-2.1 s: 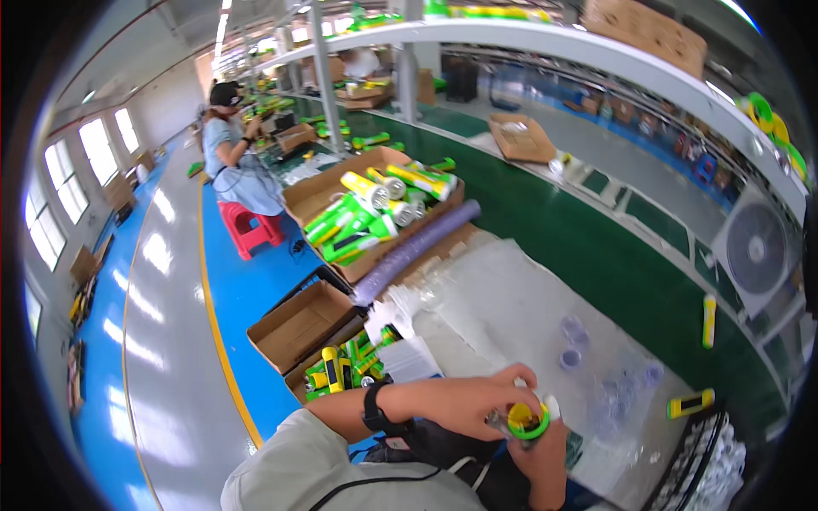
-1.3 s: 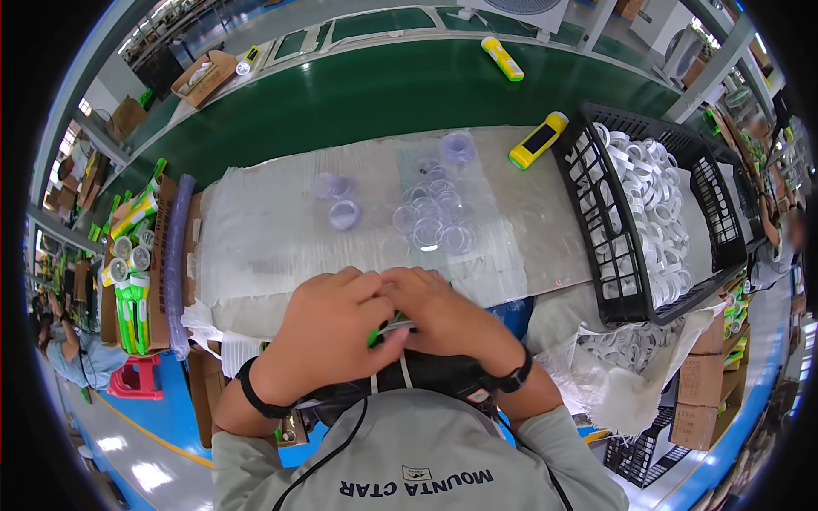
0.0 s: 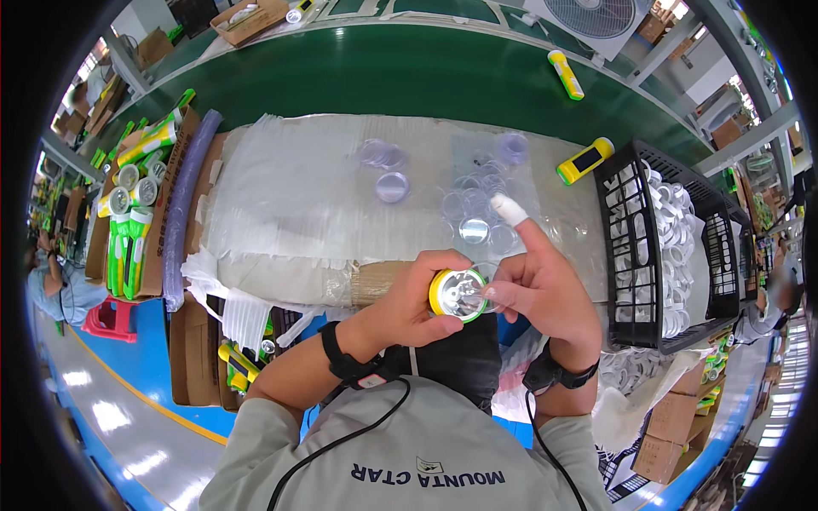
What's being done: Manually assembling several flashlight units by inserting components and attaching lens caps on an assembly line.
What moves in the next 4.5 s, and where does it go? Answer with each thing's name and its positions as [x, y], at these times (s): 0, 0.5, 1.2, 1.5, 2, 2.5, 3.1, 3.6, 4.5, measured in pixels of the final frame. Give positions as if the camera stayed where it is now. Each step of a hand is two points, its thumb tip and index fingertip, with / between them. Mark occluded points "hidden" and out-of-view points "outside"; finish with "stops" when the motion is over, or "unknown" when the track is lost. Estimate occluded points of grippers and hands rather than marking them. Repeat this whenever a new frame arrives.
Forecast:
green and yellow flashlight: [451, 295] [455, 316] [443, 301] [437, 300] [443, 301] [447, 299] [427, 297] [422, 284] [437, 289]
clear plastic lens: [482, 284] [471, 314] [476, 300] [465, 295] [478, 304] [486, 304] [466, 303] [438, 286] [439, 284]
white plastic ring cap: hidden hidden hidden hidden hidden [626, 371] [556, 308] [555, 272] [447, 282]
left hand: [456, 332]/[462, 265] [468, 350]/[481, 284] [413, 324]/[420, 245] [404, 319]/[410, 242] [412, 324]/[424, 251] [424, 327]/[427, 247] [424, 331]/[420, 258] [425, 324]/[415, 240] [440, 310]/[458, 281]
right hand: [487, 292]/[494, 209] [477, 318]/[466, 223] [626, 382]/[641, 367] [610, 385]/[627, 373] [613, 384]/[631, 370] [621, 377]/[635, 363] [548, 314]/[565, 285] [547, 288]/[564, 255] [458, 316]/[439, 219]

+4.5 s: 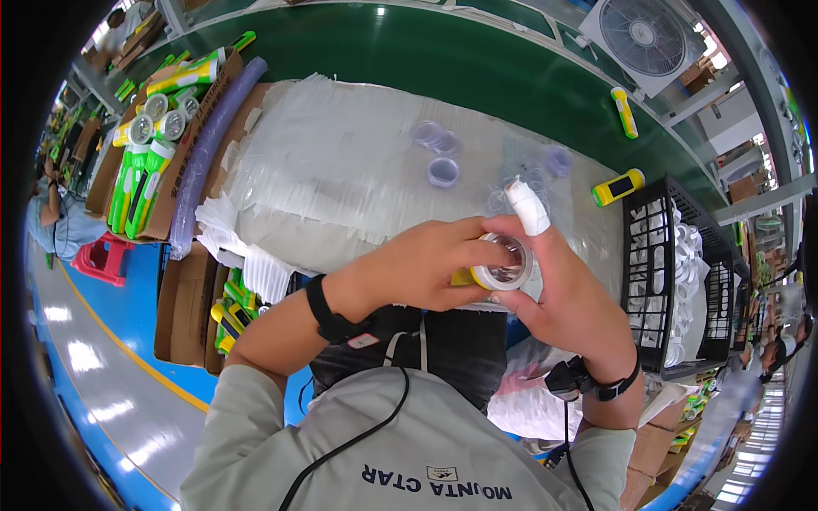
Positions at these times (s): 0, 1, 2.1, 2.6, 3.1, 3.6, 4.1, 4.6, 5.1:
green and yellow flashlight: [482, 270] [490, 268] [497, 267] [513, 255] [506, 268] [504, 262] [515, 303] [504, 319] [507, 332]
clear plastic lens: [504, 261] [515, 256] [526, 256] [528, 257] [530, 253] [525, 245] [577, 280] hidden hidden
white plastic ring cap: [502, 262] [505, 259] [523, 257] [526, 259] [529, 256] [521, 248] [570, 283] [563, 288] hidden
left hand: [479, 291]/[506, 265] [488, 290]/[514, 258] [494, 297]/[520, 264] [496, 292]/[528, 263] [498, 293]/[531, 259] [499, 291]/[530, 254] [493, 351]/[522, 295] [506, 364]/[518, 326] [490, 347]/[509, 304]
right hand: [502, 299]/[509, 199] [504, 284]/[500, 196] [477, 290]/[538, 190] [496, 275]/[548, 193] [505, 291]/[533, 197] [501, 283]/[538, 185] [575, 333]/[589, 183] [568, 296]/[543, 229] [516, 372]/[475, 285]

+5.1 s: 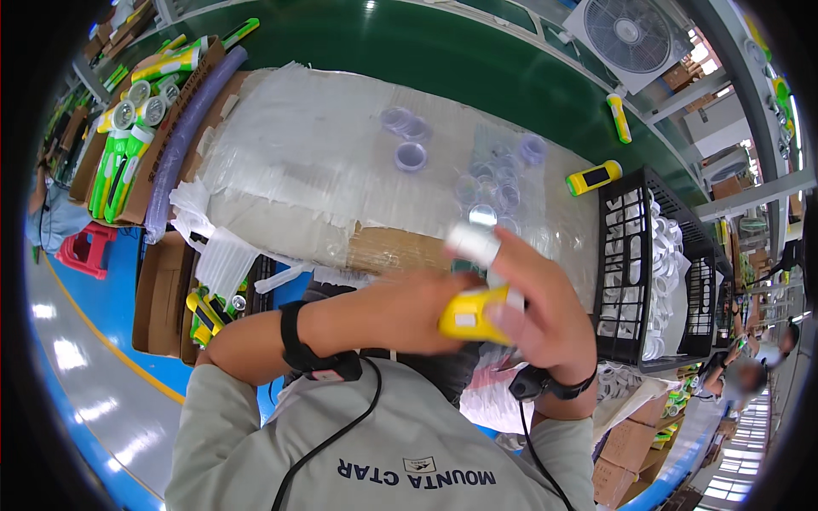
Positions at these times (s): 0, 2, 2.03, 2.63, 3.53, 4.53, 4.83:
green and yellow flashlight: [473, 316] [475, 318] [473, 317] [487, 290] [470, 357] [482, 338] [494, 295]
white plastic ring cap: hidden [529, 289] [528, 287] [522, 275] hidden [538, 297] [545, 257]
left hand: [458, 334]/[478, 289] [477, 345]/[493, 282] [475, 351]/[493, 291] [474, 309]/[490, 261] [482, 369]/[514, 316] [496, 377]/[512, 339] [488, 346]/[484, 276]
right hand: [477, 355]/[435, 262] [533, 279]/[524, 188] [532, 286]/[521, 193] [501, 278]/[511, 203] [530, 358]/[503, 277] [588, 311]/[525, 219] [547, 262]/[549, 196]

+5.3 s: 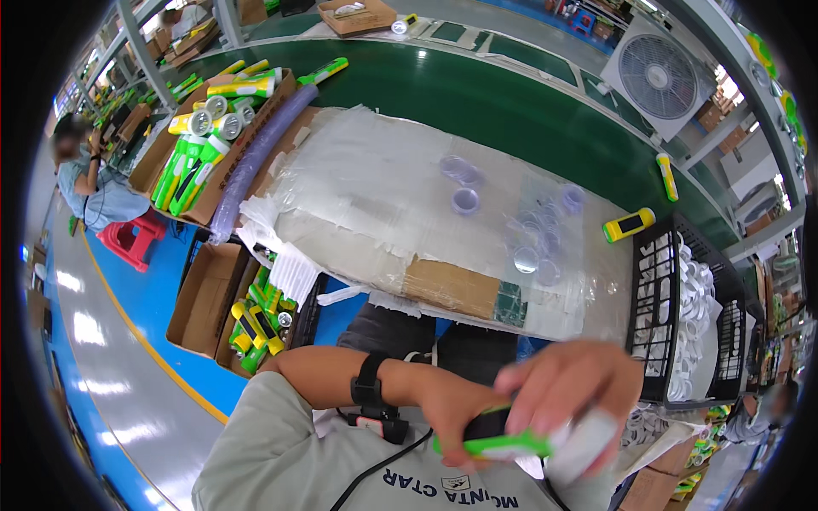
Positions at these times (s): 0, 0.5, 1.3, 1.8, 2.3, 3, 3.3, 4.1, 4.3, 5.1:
green and yellow flashlight: [505, 438] [536, 311] [528, 334] [517, 305] [526, 286] [493, 303] [501, 312] [486, 320] [488, 338] [499, 344]
clear plastic lens: hidden [594, 301] hidden hidden [559, 287] [498, 307] [504, 312] [477, 331] [486, 343] [500, 346]
white plastic ring cap: [577, 292] [583, 299] [572, 318] [556, 297] [554, 288] [497, 306] [503, 312] [478, 330] [486, 341] [499, 345]
left hand: [463, 464]/[500, 450] [511, 332]/[521, 288] [498, 370]/[517, 326] [506, 337]/[518, 293] [520, 305]/[521, 265] [495, 344]/[517, 291] [498, 349]/[522, 268] [471, 373]/[506, 244] [488, 352]/[521, 308] [499, 349]/[523, 309]
right hand: [589, 445]/[565, 415] [568, 295]/[565, 253] [563, 312]/[547, 286] [539, 304]/[536, 268] [544, 304]/[593, 214] [460, 334]/[530, 253] [462, 337]/[531, 257] [455, 317]/[515, 262] [450, 314]/[501, 263] [481, 333]/[510, 289]

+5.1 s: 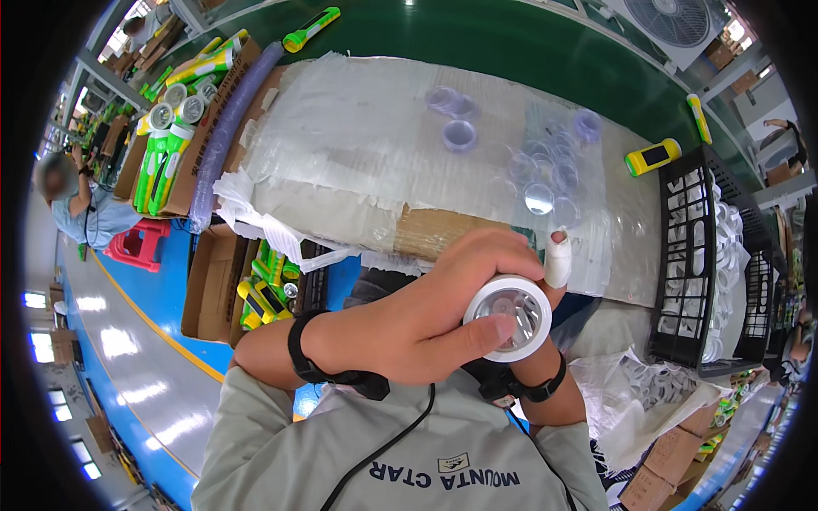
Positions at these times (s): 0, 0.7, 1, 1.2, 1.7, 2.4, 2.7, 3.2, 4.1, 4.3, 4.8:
green and yellow flashlight: [507, 317] [475, 259] [470, 324] [461, 284] [448, 318] [449, 315] [474, 322] [447, 306] [455, 320] [472, 288] [490, 173]
clear plastic lens: [509, 319] hidden hidden hidden hidden hidden [442, 254] hidden hidden [431, 287] [422, 176]
white plastic ring cap: [507, 318] [421, 254] [410, 325] [403, 261] [382, 305] [411, 280] [447, 263] [423, 274] [437, 285] [439, 287] [432, 173]
left hand: [506, 329]/[537, 271] [481, 277]/[472, 217] [452, 385]/[508, 283] [409, 242]/[470, 161] [393, 305]/[469, 239] [402, 213]/[487, 247] [380, 168]/[501, 221] [462, 277]/[471, 240] [463, 344]/[481, 301] [459, 319]/[463, 260] [453, 209]/[451, 146]
right hand: [486, 300]/[520, 241] [488, 277]/[513, 219] [462, 358]/[465, 294] [476, 317]/[491, 266] [501, 319]/[494, 298] [448, 370]/[441, 303] [517, 314]/[440, 357] [451, 325]/[464, 292] [459, 335]/[464, 301] [486, 302]/[495, 265] [533, 264]/[570, 218]

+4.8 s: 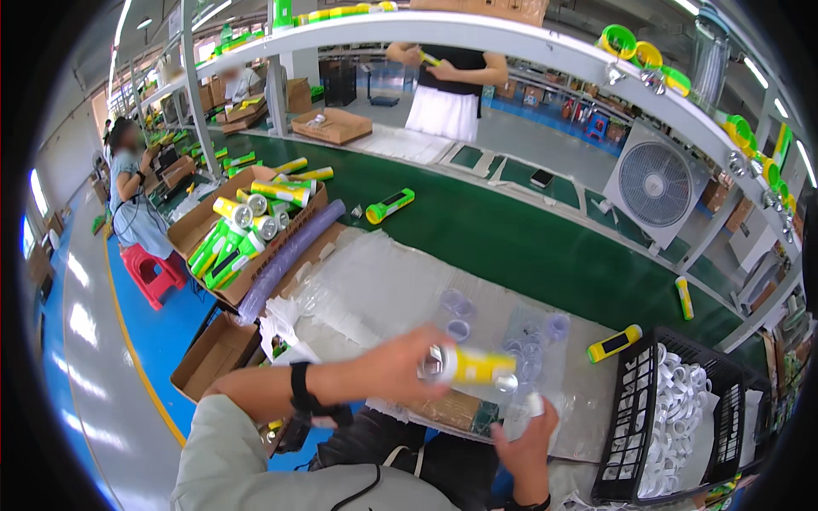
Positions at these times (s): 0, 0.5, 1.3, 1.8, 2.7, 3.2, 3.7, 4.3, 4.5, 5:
green and yellow flashlight: [476, 368] [494, 227] [561, 252] stops
clear plastic lens: [432, 363] [490, 243] [569, 269] stops
white plastic ring cap: [438, 363] [490, 243] [568, 267] stops
green and yellow flashlight: [390, 204] [390, 204] [425, 259] [405, 387] [453, 398] [466, 404] [461, 393] [464, 393] [471, 403] [472, 402]
clear plastic lens: [530, 397] [530, 397] [530, 397] [530, 397] [530, 392] [544, 395] [530, 402] [505, 415] [493, 420] [494, 416]
left hand: [446, 386]/[454, 347] [479, 252]/[482, 230] [401, 282]/[416, 254] [382, 403]/[405, 380] [467, 403]/[490, 388] [467, 421]/[491, 402] [469, 414]/[480, 377] [470, 420]/[482, 374] [472, 429]/[491, 383] [474, 426]/[494, 382]
right hand: [498, 430]/[532, 401] [540, 437]/[567, 420] [494, 427]/[520, 403] [401, 406]/[422, 379] [523, 394]/[541, 379] [551, 395]/[557, 382] [505, 420]/[496, 392] [482, 435]/[478, 412] [484, 431]/[481, 407] [495, 432]/[489, 409]

